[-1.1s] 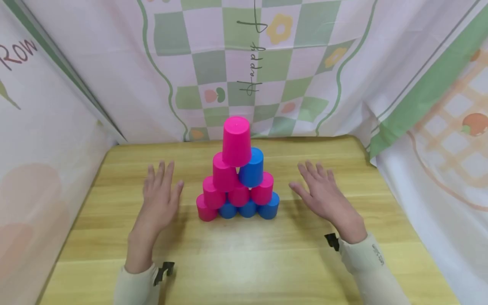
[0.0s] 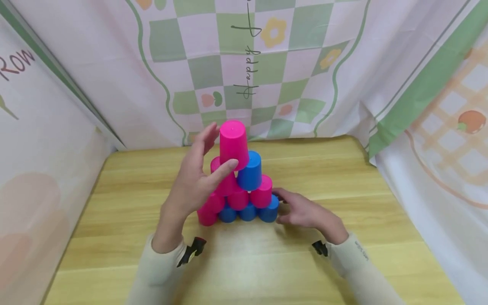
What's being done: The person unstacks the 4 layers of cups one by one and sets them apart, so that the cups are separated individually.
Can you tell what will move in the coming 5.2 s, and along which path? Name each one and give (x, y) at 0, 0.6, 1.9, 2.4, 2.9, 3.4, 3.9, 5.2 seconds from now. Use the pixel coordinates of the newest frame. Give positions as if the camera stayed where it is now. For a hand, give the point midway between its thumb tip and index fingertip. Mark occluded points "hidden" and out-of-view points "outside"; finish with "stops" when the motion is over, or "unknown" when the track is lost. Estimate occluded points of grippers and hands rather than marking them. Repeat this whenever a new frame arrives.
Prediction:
pink plastic cup: (233, 145) (234, 146) (156, 142) (141, 155) (138, 171) (140, 180) (135, 183) (135, 183)
left hand: (237, 143) (247, 144) (169, 137) (152, 152) (149, 167) (150, 176) (144, 180) (142, 181)

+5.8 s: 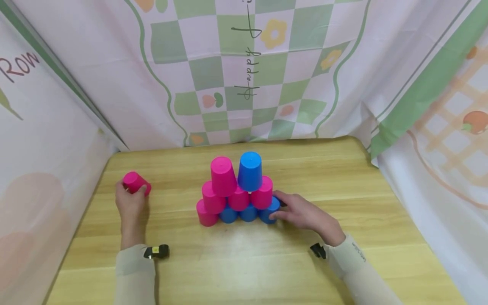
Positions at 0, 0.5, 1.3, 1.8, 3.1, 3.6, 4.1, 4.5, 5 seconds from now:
left hand: (145, 182) (140, 180) (146, 163) (179, 162) (234, 169) (235, 169) (236, 169) (236, 169) (228, 166)

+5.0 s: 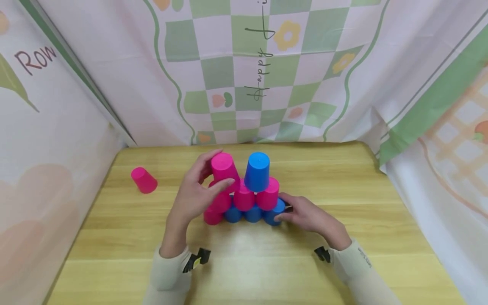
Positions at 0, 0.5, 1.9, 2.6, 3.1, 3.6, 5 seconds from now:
pink plastic cup: (226, 172) (192, 162) (171, 179) stops
left hand: (237, 167) (202, 155) (182, 173) (180, 175) stops

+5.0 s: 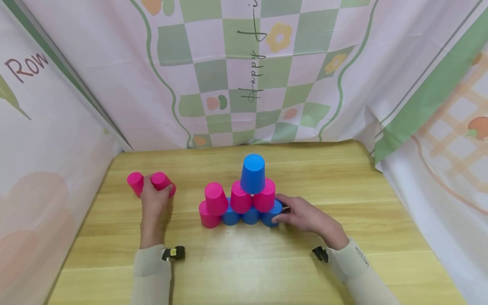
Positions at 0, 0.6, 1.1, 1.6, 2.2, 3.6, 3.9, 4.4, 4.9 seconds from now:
left hand: (173, 181) (170, 176) (170, 168) (173, 160) (205, 153) (265, 164) (268, 166) (269, 168) unknown

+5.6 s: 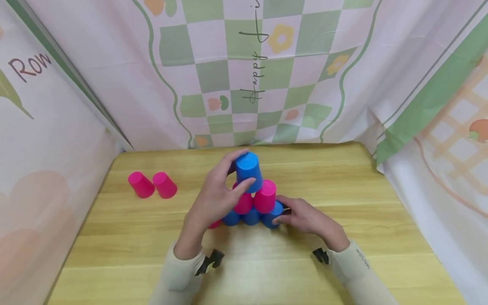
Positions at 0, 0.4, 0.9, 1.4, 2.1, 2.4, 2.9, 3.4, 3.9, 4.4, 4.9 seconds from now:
blue plastic cup: (249, 172) (236, 168) (208, 163) (196, 163) (183, 167) (175, 168) (163, 172) (145, 176) (132, 184) (121, 196) (129, 201)
left hand: (262, 166) (246, 162) (217, 157) (205, 157) (192, 160) (184, 163) (170, 165) (151, 166) (140, 175) (129, 187) (135, 195)

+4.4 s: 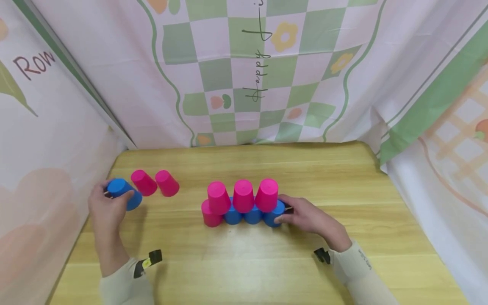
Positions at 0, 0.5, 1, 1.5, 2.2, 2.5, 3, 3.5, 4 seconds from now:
blue plastic cup: (124, 194) (132, 199) (135, 199) stops
left hand: (132, 186) (138, 193) (141, 194) (141, 195) (141, 194) (135, 186) (133, 169) (192, 169) (215, 176)

